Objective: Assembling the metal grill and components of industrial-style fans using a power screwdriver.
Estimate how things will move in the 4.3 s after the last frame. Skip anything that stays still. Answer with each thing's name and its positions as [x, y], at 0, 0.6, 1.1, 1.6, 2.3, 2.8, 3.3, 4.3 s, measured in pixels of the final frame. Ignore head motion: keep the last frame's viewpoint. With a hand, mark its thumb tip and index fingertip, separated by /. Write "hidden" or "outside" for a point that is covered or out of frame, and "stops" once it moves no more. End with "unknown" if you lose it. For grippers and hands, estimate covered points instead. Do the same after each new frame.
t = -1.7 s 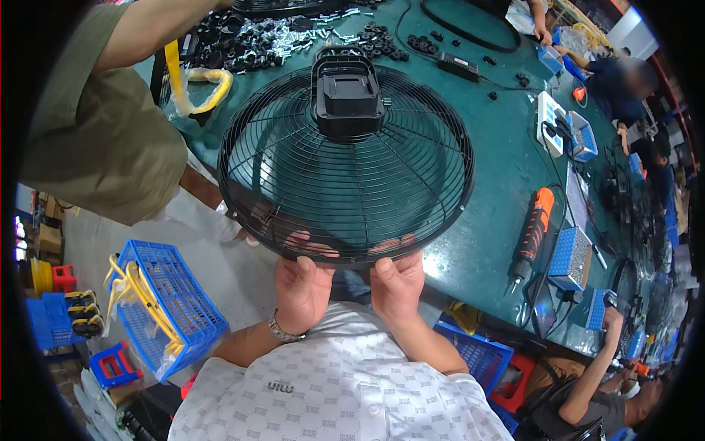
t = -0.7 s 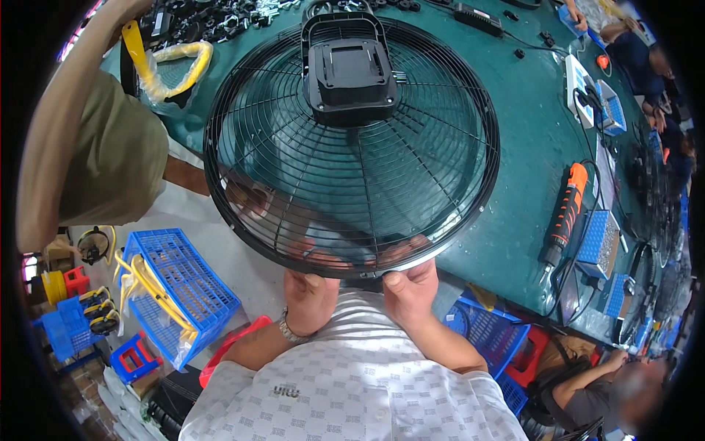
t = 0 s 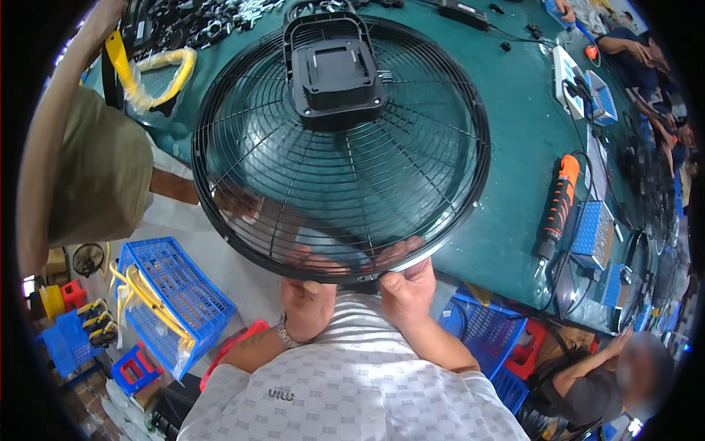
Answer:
black wire fan grill with motor housing: [340, 147] [341, 138] [337, 139] [339, 112] [349, 49] [354, 62] [315, 96] [353, 137]
left hand: [312, 288]/[306, 246] [310, 290]/[315, 242] [313, 288]/[313, 244] [303, 258]/[299, 227] [290, 98]/[305, 72] [209, 132]/[253, 103] [211, 222]/[220, 164] [355, 282]/[368, 274]
right hand: [386, 278]/[402, 250] [382, 274]/[402, 243] [382, 275]/[395, 243] [394, 290]/[402, 245] [456, 291]/[464, 266] [573, 303]/[585, 296] [623, 258]/[630, 258] [583, 209]/[595, 195]

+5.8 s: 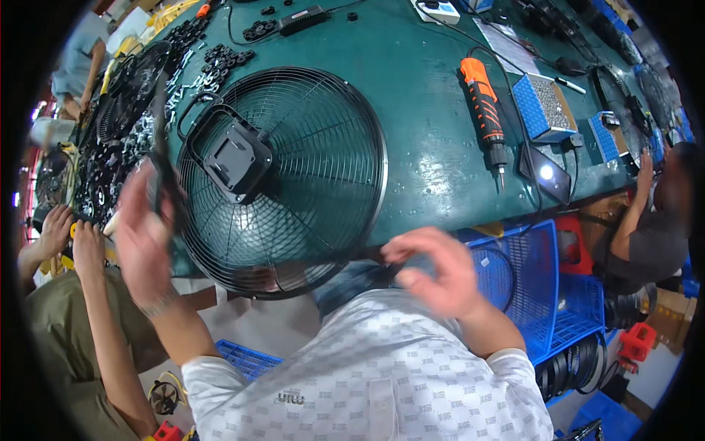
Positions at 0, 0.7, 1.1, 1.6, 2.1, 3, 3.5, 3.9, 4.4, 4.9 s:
black wire fan grill with motor housing: [282, 182] [282, 182] [280, 181] [272, 181] [270, 182] [258, 188] [263, 191] [265, 201] [266, 207] [248, 202]
black needle-nose pliers: [161, 154] [407, 281] [386, 283] [352, 269] [347, 268] [341, 275] [351, 272] [360, 275] [359, 283] [342, 278]
left hand: [166, 208]/[155, 168] [300, 304]/[305, 288] [276, 297]/[285, 276] [261, 302]/[271, 275] [255, 305]/[264, 273] [225, 319]/[228, 292] [241, 321]/[254, 292] [252, 328]/[260, 302] [249, 340]/[257, 308] [214, 336]/[226, 302]
right hand: [400, 275]/[397, 243] [394, 299]/[387, 294] [390, 302]/[382, 284] [352, 286]/[344, 262] [344, 288]/[333, 261] [343, 294]/[327, 267] [349, 292]/[342, 266] [360, 289]/[348, 264] [362, 291]/[339, 274] [338, 280]/[316, 268]

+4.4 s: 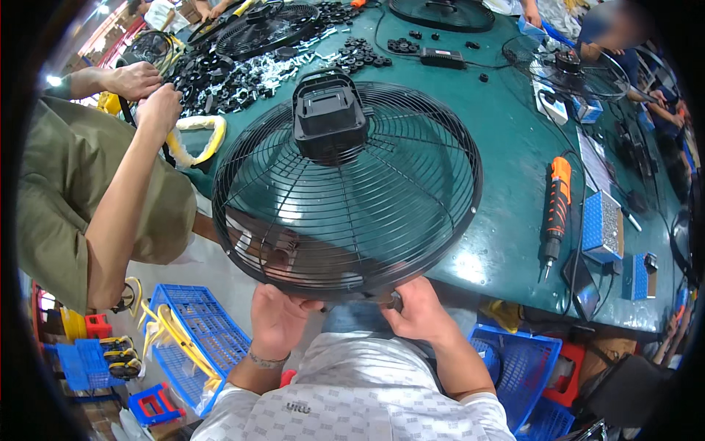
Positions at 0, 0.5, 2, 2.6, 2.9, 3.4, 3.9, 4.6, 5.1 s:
black wire fan grill with motor housing: [347, 187] [338, 173] [338, 177] [340, 173] [338, 172] [335, 169] [341, 162] [344, 153] [355, 140]
black needle-nose pliers: [388, 299] [382, 285] [358, 287] [363, 282] [361, 278] [359, 271] [366, 267] [368, 257] [376, 247]
left hand: [261, 287]/[289, 265] [234, 260]/[268, 238] [344, 124]/[355, 97] [344, 120]/[356, 95] [341, 118]/[353, 94] [342, 111]/[352, 88] [346, 109]/[360, 84] [354, 101]/[356, 60] [359, 91]/[353, 68]
right hand: [385, 308]/[377, 280] [376, 284]/[367, 260] [363, 278]/[351, 259] [364, 271]/[354, 254] [360, 268]/[349, 248] [357, 256]/[348, 242] [363, 271]/[355, 240] [374, 265]/[367, 222] [379, 267]/[366, 234]

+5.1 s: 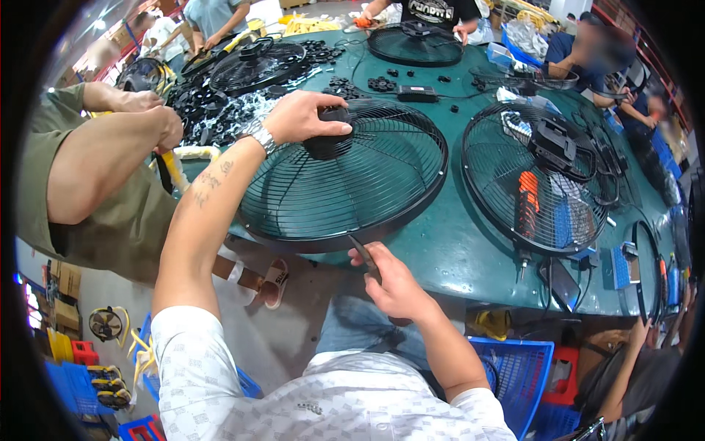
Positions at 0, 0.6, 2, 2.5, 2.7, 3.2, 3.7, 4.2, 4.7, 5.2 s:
black wire fan grill with motor housing: [342, 172] [340, 177] [354, 198] [355, 199] [354, 199] [355, 197] [363, 206] [368, 209] stops
black needle-nose pliers: [367, 259] [377, 296] [467, 255] [468, 254] [467, 254] [465, 254] [470, 265] stops
left hand: [346, 129]/[340, 108] [349, 117]/[342, 111] [369, 154]/[363, 140] [371, 155]/[364, 140] [370, 154]/[364, 139] [368, 153]/[363, 138] [372, 152]/[364, 138] [386, 160]/[375, 144] [387, 165]/[379, 148] [381, 166]/[375, 149]
right hand: [369, 279]/[357, 251] [377, 321]/[370, 282] [463, 266]/[475, 242] [463, 265]/[475, 247] [463, 265]/[476, 247] [464, 268]/[480, 246] [386, 298]/[387, 267] [400, 293]/[405, 273] [398, 296]/[402, 283] [391, 298]/[398, 283]

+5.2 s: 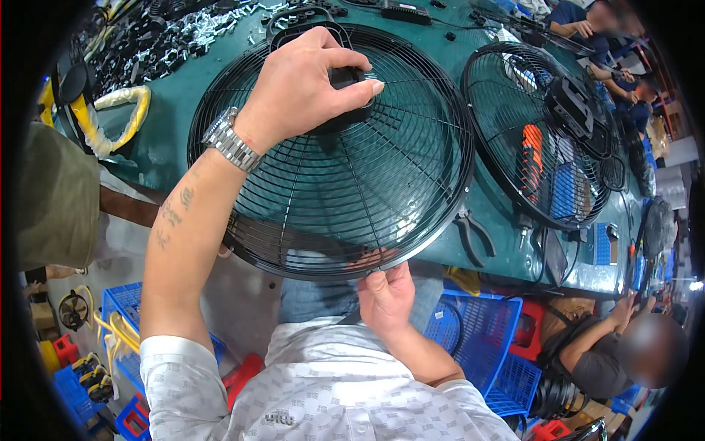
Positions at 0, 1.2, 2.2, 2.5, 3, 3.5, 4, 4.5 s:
black wire fan grill with motor housing: [332, 150] [316, 105] stops
black wire fan grill with motor housing: [536, 136] [540, 136] [557, 87] outside outside outside outside outside
orange and black power screwdriver: [530, 172] [530, 172] [530, 172] [530, 172] [530, 172] [530, 172] [530, 172] [527, 156]
left hand: [368, 89]/[359, 64] [343, 48]/[337, 34] [503, 119]/[466, 101] [495, 58]/[509, 72] [187, 277]/[216, 233] [228, 295]/[255, 267] [296, 321]/[319, 291] [355, 340]/[362, 314]
right hand: [375, 275]/[381, 250] [532, 221]/[536, 225] [643, 120]/[636, 121] unknown

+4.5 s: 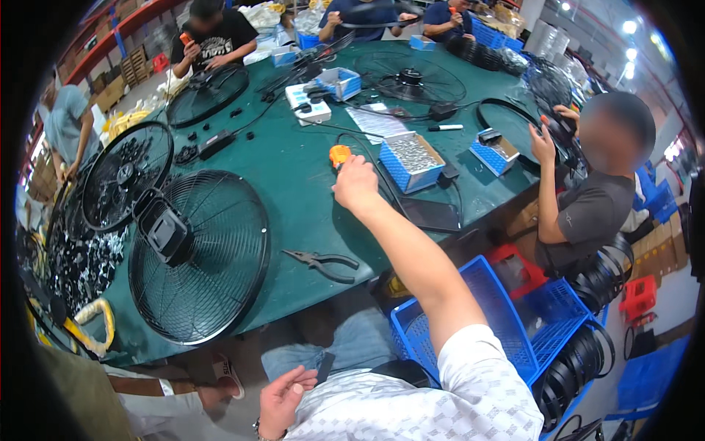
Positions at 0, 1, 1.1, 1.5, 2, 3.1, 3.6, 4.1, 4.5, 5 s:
orange and black power screwdriver: [346, 171] [513, 292] [517, 298] [518, 277] [491, 278] [340, 308] [333, 312] [312, 312] [295, 310] [289, 306]
small metal screw: hidden hidden hidden hidden hidden [289, 331] [287, 333] [274, 331] [261, 326] [262, 324]
left hand: [299, 386]/[300, 367] [368, 165]/[362, 157] [378, 167]/[371, 159] [375, 164]/[368, 163] [332, 288]/[339, 280] [280, 333]/[295, 330] [276, 332]/[292, 333] [260, 331]/[282, 326] [248, 329]/[267, 316] [253, 329]/[266, 320]
right hand: [334, 186]/[358, 162] [504, 299]/[519, 265] [513, 306]/[523, 272] [518, 285]/[524, 248] [513, 288]/[510, 232] [339, 325]/[349, 250] [333, 330]/[341, 253] [312, 331]/[320, 256] [290, 327]/[299, 251] [283, 320]/[291, 246]

